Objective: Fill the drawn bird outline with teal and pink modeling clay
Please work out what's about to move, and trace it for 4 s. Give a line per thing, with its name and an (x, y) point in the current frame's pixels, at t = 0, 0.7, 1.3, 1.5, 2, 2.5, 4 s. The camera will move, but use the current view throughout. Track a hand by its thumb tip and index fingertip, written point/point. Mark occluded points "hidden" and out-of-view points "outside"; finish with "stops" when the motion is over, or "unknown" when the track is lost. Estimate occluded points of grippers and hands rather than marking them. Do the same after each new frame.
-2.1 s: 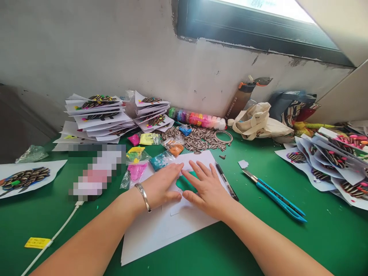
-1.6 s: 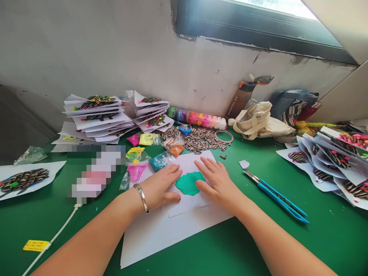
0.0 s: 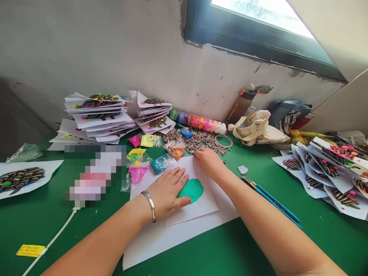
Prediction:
left hand: (191, 199)/(188, 177) (193, 197)/(192, 176) (197, 208)/(197, 183) (196, 207)/(196, 183) unknown
right hand: (198, 156)/(195, 159) (206, 177)/(201, 179) (207, 175)/(201, 177) (206, 176)/(201, 179) (205, 175)/(201, 179) (203, 174)/(199, 177) (200, 174)/(196, 178)

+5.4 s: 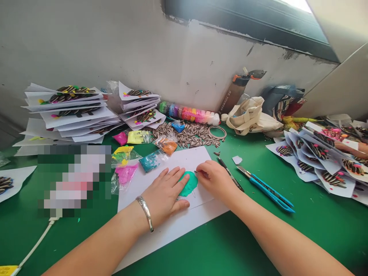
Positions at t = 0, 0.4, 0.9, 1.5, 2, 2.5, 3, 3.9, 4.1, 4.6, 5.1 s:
striped sunflower seed: (196, 172) (196, 176) (198, 180) (199, 179) (200, 182) (197, 185) (200, 186) (198, 181) (199, 186) (197, 186) (195, 186)
right hand: (201, 173)/(197, 177) (202, 176)/(198, 179) (203, 181)/(199, 183) (203, 182)/(199, 185) (204, 183)/(201, 184) (203, 182)/(198, 186) (203, 180)/(198, 185) (203, 177)/(198, 182) (203, 180)/(198, 185) (202, 182)/(198, 186) (202, 183)/(197, 189)

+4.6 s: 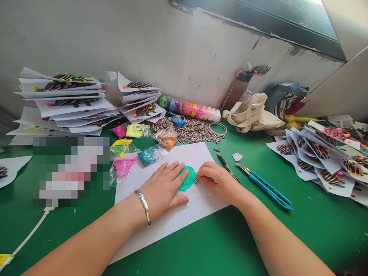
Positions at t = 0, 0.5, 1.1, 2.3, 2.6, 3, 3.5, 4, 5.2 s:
striped sunflower seed: (196, 181) (194, 181) (191, 184) hidden hidden hidden hidden hidden (190, 195)
left hand: (188, 198)/(189, 172) (188, 198)/(189, 172) (188, 198)/(189, 172) (189, 199)/(189, 172) (189, 199)/(189, 172) (189, 206)/(189, 173) (189, 209)/(188, 172) unknown
right hand: (201, 177)/(196, 181) (201, 179)/(196, 184) (198, 182)/(194, 187) (194, 189)/(190, 194) (193, 190)/(189, 196) (192, 191)/(188, 198) (192, 191)/(188, 195) (191, 188)/(191, 194) (197, 194)/(190, 199)

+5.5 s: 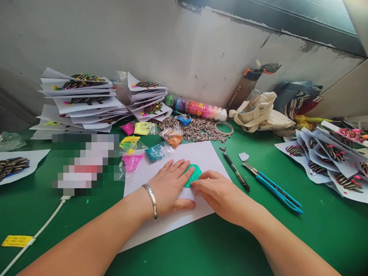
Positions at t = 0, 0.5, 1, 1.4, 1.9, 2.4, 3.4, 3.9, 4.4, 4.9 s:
striped sunflower seed: (195, 193) (201, 189) (189, 189) (186, 191) hidden hidden hidden (188, 184) (187, 185) (185, 185)
right hand: (204, 190)/(197, 195) (206, 188)/(197, 192) (197, 189)/(194, 195) (194, 188)/(193, 196) (191, 187)/(189, 192) (190, 187)/(188, 192) (190, 183)/(188, 187) (193, 184)/(191, 189) stops

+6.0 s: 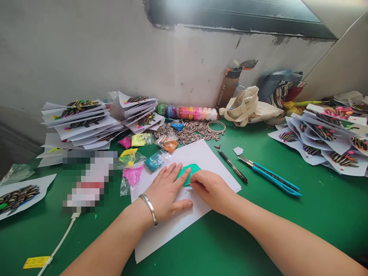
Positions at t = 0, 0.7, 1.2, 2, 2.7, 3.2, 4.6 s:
right hand: (194, 183)/(194, 188) (202, 182)/(201, 186) (203, 195)/(195, 196) (198, 193)/(190, 197) (194, 191)/(186, 196) (192, 192)/(185, 197) (190, 176)/(183, 177)

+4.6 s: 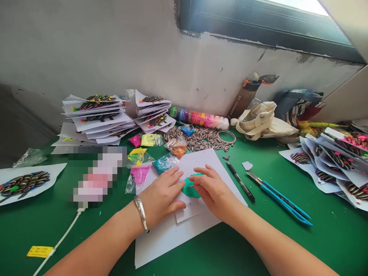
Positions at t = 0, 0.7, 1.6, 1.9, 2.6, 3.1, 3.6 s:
left hand: (183, 203)/(186, 185) (181, 203)/(187, 186) (188, 210)/(190, 187) stops
right hand: (198, 185)/(191, 185) (205, 177)/(203, 181) (200, 176)/(195, 179) (201, 178)/(195, 182) (199, 178)/(193, 181) (194, 177)/(189, 181) (198, 176)/(193, 180)

